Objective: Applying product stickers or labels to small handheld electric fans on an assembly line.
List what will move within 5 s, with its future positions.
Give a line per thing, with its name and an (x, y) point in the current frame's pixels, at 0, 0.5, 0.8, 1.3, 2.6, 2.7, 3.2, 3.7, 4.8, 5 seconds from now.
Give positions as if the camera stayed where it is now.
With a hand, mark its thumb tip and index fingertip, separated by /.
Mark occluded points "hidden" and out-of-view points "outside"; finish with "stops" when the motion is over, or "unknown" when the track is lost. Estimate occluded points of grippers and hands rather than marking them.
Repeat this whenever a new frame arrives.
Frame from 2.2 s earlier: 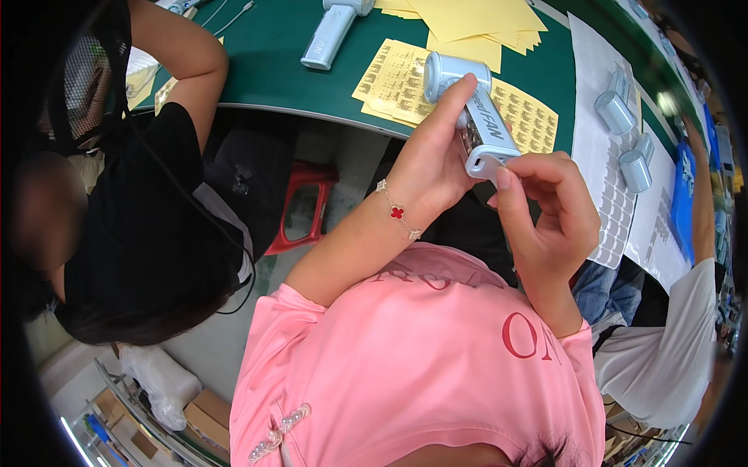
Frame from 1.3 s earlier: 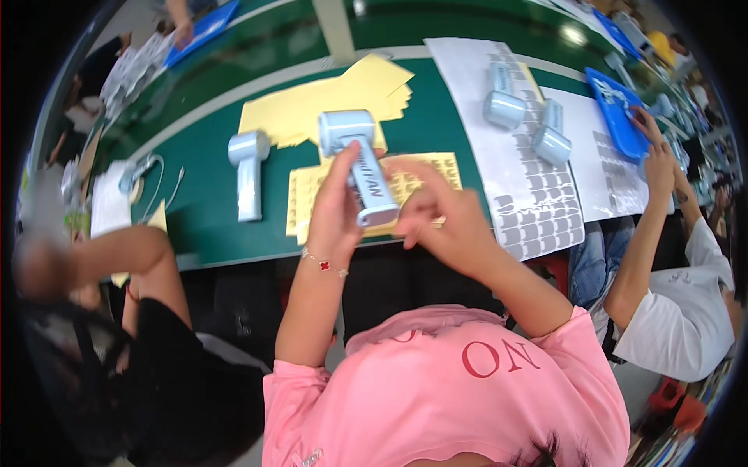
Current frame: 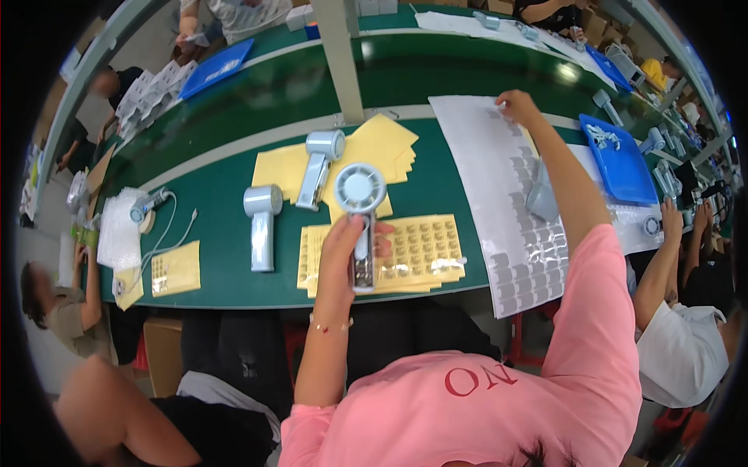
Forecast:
light blue handheld fan: (361, 218) (339, 229) (328, 225) (329, 226) (359, 264) (357, 264) (355, 266) (354, 267) (346, 271) (334, 272)
left hand: (349, 216)/(369, 214) (351, 233)/(360, 223) (336, 230)/(348, 218) (313, 220)/(345, 214) (327, 255)/(369, 247) (327, 255)/(368, 247) (324, 257)/(367, 248) (324, 260)/(365, 250) (318, 265)/(357, 252) (306, 273)/(343, 253)
right hand: (503, 113)/(494, 104) (491, 117)/(489, 111) (492, 118)/(489, 111) (508, 100)/(504, 98) (388, 317)/(391, 307) (387, 317)/(390, 307) (386, 315)/(389, 305) (385, 315)/(387, 306) (383, 313)/(389, 301) (382, 316)/(388, 291)

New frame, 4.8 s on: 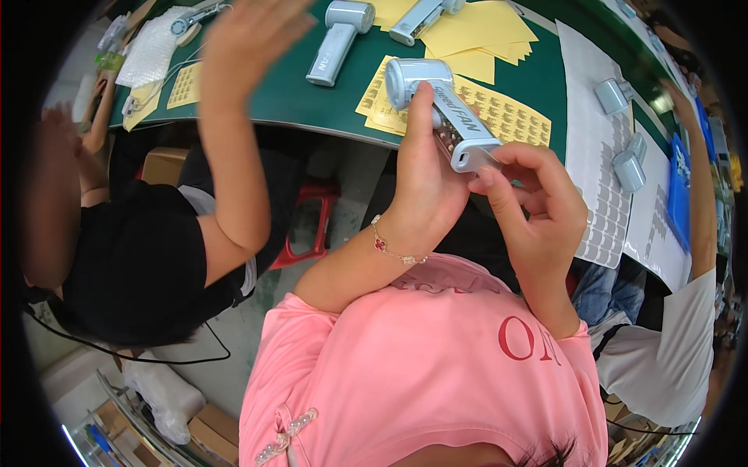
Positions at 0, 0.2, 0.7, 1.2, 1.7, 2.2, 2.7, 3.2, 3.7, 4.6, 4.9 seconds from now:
light blue handheld fan: (439, 112) (429, 105) (455, 110) (419, 63) (550, 128) (548, 139) (550, 141) (533, 108) (533, 115) (520, 115) (520, 117)
grey base sticker: (480, 160) (481, 162) (472, 180) hidden hidden hidden hidden hidden hidden hidden hidden
small clear printed label: hidden hidden hidden hidden hidden (546, 184) (552, 195) (560, 211) (520, 189) (502, 187) (501, 190)
left hand: (420, 84)/(465, 96) (406, 83)/(452, 89) (423, 85)/(494, 99) (425, 58)/(441, 74) (558, 149)/(524, 137) (555, 158)/(519, 144) (560, 167)/(527, 145) (515, 74)/(548, 115) (510, 80)/(549, 116) (496, 81)/(535, 113) (495, 83)/(532, 110)
right hand: (486, 168)/(498, 158) (479, 171)/(504, 145) (481, 171)/(480, 134) (496, 142)/(499, 116) (550, 180)/(554, 172) (550, 189)/(555, 188) (545, 184)/(551, 181) (563, 210)/(567, 204) (533, 193)/(537, 187) (517, 192)/(521, 185) (512, 190)/(518, 185)

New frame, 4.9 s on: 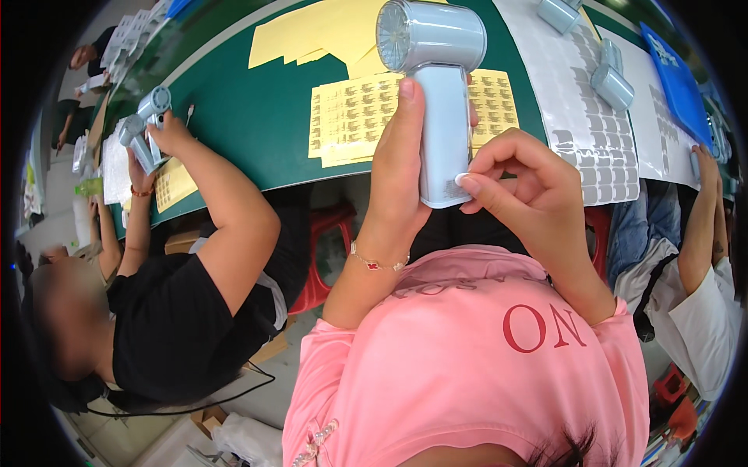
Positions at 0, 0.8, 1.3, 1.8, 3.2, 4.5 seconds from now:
light blue handheld fan: (439, 99) (433, 109) (294, 36) (274, 63) stops
light blue handheld fan: (560, 11) (560, 11) (560, 11) (562, 4) (491, 84) (471, 95)
left hand: (394, 78)/(460, 78) (384, 90)/(462, 87) (309, 44)/(292, 54) (354, 49)/(308, 37) (515, 90)/(474, 94) (451, 51)/(495, 86)
right hand: (468, 180)/(474, 172) (481, 197)/(531, 134) (558, 25)/outside unknown

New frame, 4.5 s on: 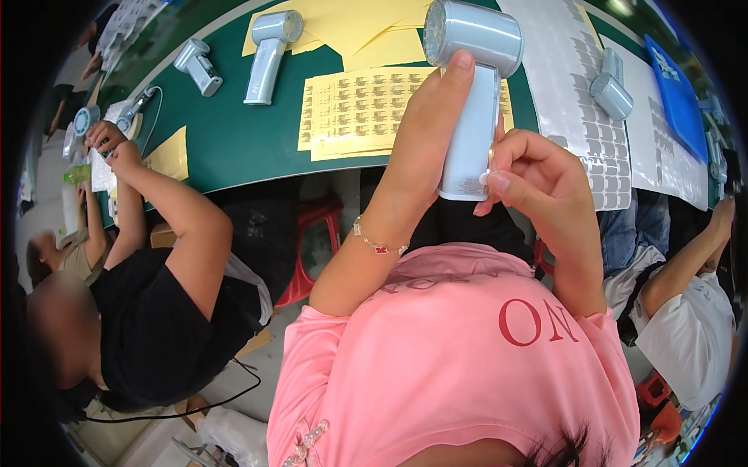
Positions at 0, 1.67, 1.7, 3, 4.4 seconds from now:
light blue handheld fan: (473, 96) (440, 93) (430, 89) (425, 75) (373, 120)
small clear printed label: (477, 183) (445, 183) (439, 180) (434, 167) (415, 187)
left hand: (456, 50)/(497, 88) (417, 52)/(461, 83) (412, 50)/(453, 81) (401, 50)/(443, 71) (345, 68)/(424, 77)
right hand: (492, 176)/(495, 171) (503, 138)/(546, 73) (529, 115)/(562, 71) (583, 58)/(581, 54) (582, 81)/(585, 72)

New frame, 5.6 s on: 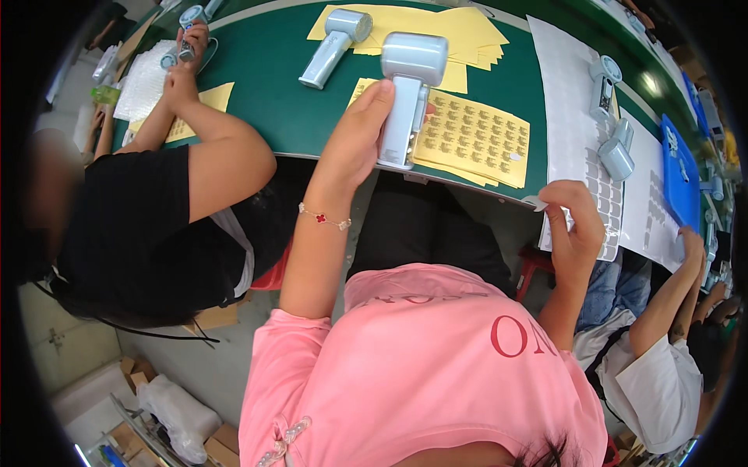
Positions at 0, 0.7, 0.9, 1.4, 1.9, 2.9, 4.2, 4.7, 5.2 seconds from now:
light blue handheld fan: (408, 97) (421, 116) (424, 116) (427, 118) (427, 119) (426, 120) (390, 115) (297, 36) (292, 60)
light blue handheld fan: (604, 84) (604, 84) (604, 84) (604, 84) (604, 84) (604, 84) (604, 84) (604, 84) (536, 42)
grey base sticker: (534, 203) (451, 187) (440, 175) (439, 176) (439, 175) (439, 175) (416, 171) hidden hidden
left hand: (395, 80)/(417, 88) (387, 91)/(440, 99) (392, 92)/(445, 97) (392, 93)/(444, 97) (394, 96)/(444, 101) (393, 99)/(445, 106) (359, 92)/(413, 95) (323, 34)/(288, 42) (478, 50)/(472, 48)
right hand: (543, 204)/(543, 196) (467, 190)/(464, 178) (457, 177)/(461, 165) (455, 179)/(457, 168) (453, 179)/(457, 166) (453, 176)/(460, 168) (405, 168)/(408, 130) (582, 37)/(601, 70) (541, 30)/(548, 9)

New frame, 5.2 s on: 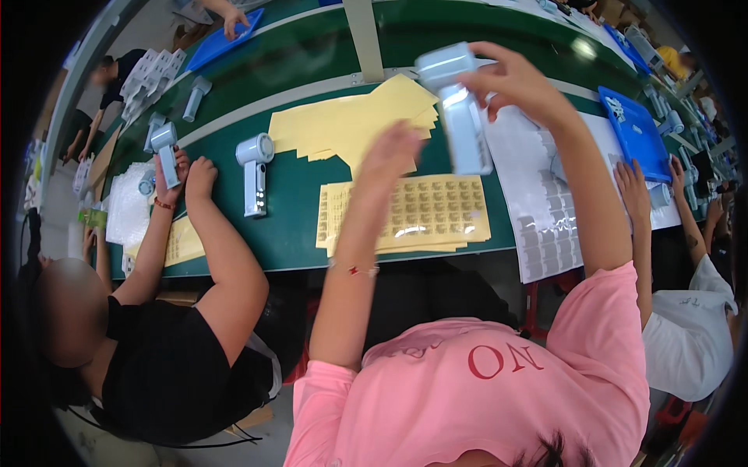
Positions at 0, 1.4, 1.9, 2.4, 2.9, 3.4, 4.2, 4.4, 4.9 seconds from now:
light blue handheld fan: (458, 105) (393, 196) (403, 205) (401, 208) (403, 210) (406, 213) (417, 215) (423, 217) (359, 185)
grey base sticker: hidden (530, 223) (432, 270) (423, 269) (421, 267) (423, 266) (442, 268) (440, 280) hidden
left hand: (410, 131)/(407, 123) (372, 189)/(403, 181) (374, 199)/(411, 192) (371, 202)/(407, 190) (373, 203)/(409, 192) (378, 208)/(413, 200) (385, 212)/(425, 199) (386, 215)/(448, 209) (346, 176)/(377, 181)
right hand: (461, 82)/(462, 49) (539, 228)/(541, 219) (441, 272)/(442, 261) (430, 271)/(430, 260) (430, 269)/(431, 260) (428, 268)/(434, 258) (431, 268)/(426, 229) (435, 286)/(427, 248) (485, 195)/(482, 186)

